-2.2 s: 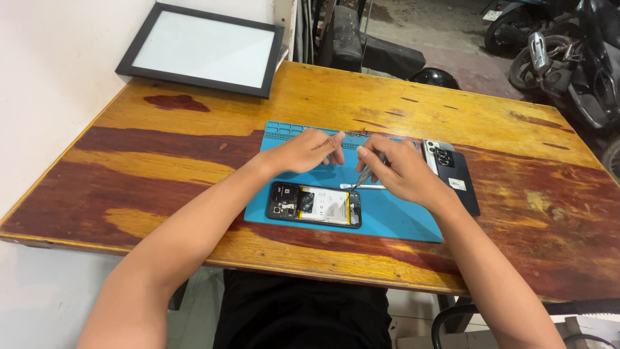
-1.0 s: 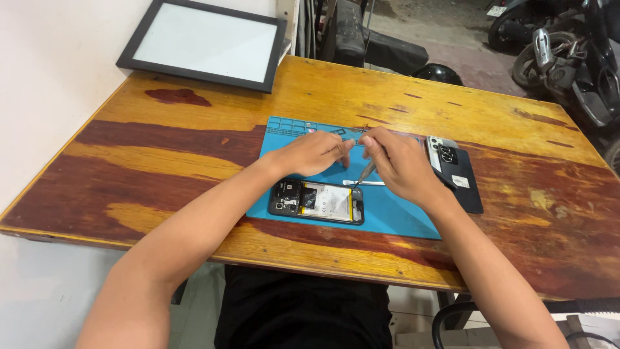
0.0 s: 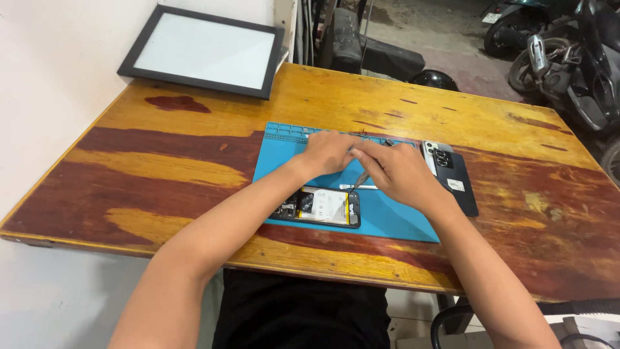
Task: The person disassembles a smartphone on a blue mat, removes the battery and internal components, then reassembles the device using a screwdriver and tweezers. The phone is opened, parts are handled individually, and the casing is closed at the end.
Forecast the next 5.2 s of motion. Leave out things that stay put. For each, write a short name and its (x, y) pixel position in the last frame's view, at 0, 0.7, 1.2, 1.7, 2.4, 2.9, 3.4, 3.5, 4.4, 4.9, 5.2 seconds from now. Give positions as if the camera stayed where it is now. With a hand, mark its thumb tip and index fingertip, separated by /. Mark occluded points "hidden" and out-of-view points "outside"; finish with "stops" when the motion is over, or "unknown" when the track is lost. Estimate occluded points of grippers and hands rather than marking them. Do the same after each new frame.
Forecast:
silver precision screwdriver: (367, 173) (366, 172) (366, 176) (366, 174) (369, 169) (378, 170) (385, 141) stops
left hand: (357, 155)/(363, 146) (355, 141)/(350, 143) (353, 140)/(351, 149) (350, 151)/(349, 159) (350, 143)/(348, 155) (349, 137)/(345, 155) (349, 136)/(345, 155) (348, 135)/(345, 155) (348, 136)/(346, 155) (348, 137)/(345, 155) (350, 138)/(352, 158)
right hand: (359, 157)/(354, 154) (351, 158)/(348, 154) (359, 156)/(347, 158) (358, 156)/(363, 163) (360, 184)/(357, 171) (364, 168)/(372, 172) (384, 136)/(388, 139) (384, 135)/(388, 138) (381, 137)/(387, 140) stops

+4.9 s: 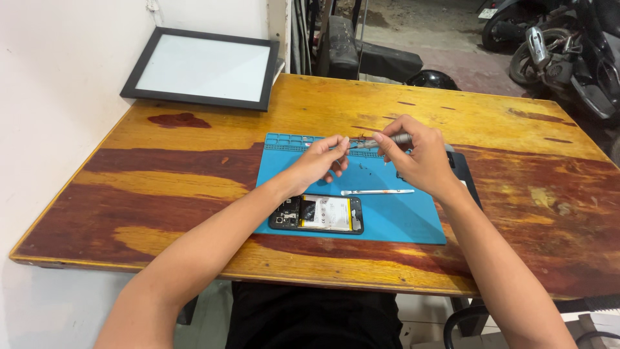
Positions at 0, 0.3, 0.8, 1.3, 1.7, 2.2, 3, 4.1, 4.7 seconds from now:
silver precision screwdriver: (382, 142) (383, 143) (381, 185) (373, 193) (371, 193) (370, 196) (368, 197) (369, 194) (375, 195)
left hand: (347, 139)/(345, 156) (349, 139)/(353, 158) (363, 186)/(356, 185) (362, 198)/(357, 191) (360, 196)/(354, 190) (359, 195)/(356, 188) (357, 198)/(354, 192) (356, 199)/(350, 189) (357, 199)/(355, 193)
right hand: (377, 137)/(384, 140) (377, 138)/(383, 137) (362, 169)/(383, 181) (350, 186)/(373, 196) (349, 187)/(371, 196) (347, 194)/(362, 196) (343, 203)/(348, 194) (349, 198)/(357, 197) (361, 207)/(375, 204)

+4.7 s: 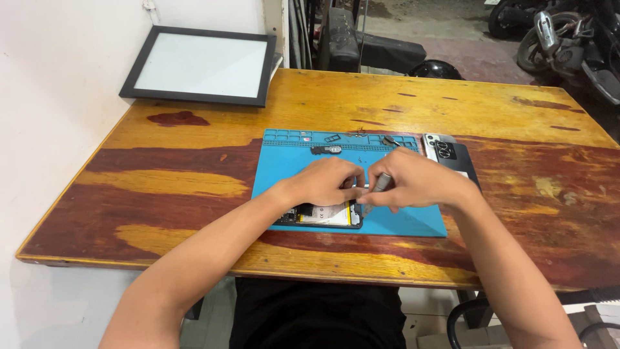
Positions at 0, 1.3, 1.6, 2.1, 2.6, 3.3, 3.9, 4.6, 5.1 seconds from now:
silver precision screwdriver: (376, 191) (387, 153) (385, 151) (383, 150) (383, 151) (383, 151) (381, 151) (377, 141) (372, 133)
left hand: (358, 195)/(357, 189) (352, 173)/(347, 170) (358, 177)/(355, 166) (355, 172)/(353, 168) (356, 171)/(353, 167) (356, 171)/(351, 168) (354, 170)/(350, 167) (359, 171)/(354, 168) (360, 169)/(353, 166)
right hand: (362, 203)/(376, 200) (384, 160)/(385, 150) (381, 159)/(382, 151) (378, 158)/(379, 148) (377, 160)/(379, 150) (376, 159)/(378, 149) (375, 161)/(376, 151) (370, 150)/(381, 123) (368, 142)/(386, 108)

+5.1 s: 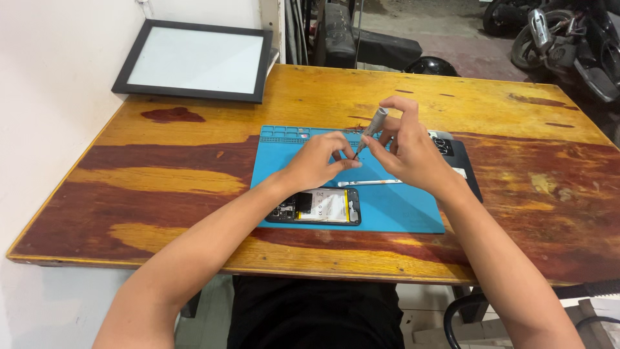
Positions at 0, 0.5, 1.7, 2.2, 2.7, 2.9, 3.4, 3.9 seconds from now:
silver precision screwdriver: (371, 131) (368, 135) (349, 181) (350, 187) (354, 191) (353, 194) (356, 191) (356, 187)
left hand: (358, 167)/(352, 164) (361, 175)/(348, 168) (347, 213)/(348, 184) (342, 211)/(355, 179) (346, 210)/(357, 178) (345, 211)/(358, 177) (345, 208)/(356, 171) (350, 209)/(364, 165)
right hand: (367, 140)/(385, 105) (365, 145)/(378, 112) (350, 195)/(348, 160) (350, 192)/(356, 176) (358, 185)/(365, 182) (359, 187)/(363, 186) (361, 177)/(370, 180) (358, 170)/(368, 174)

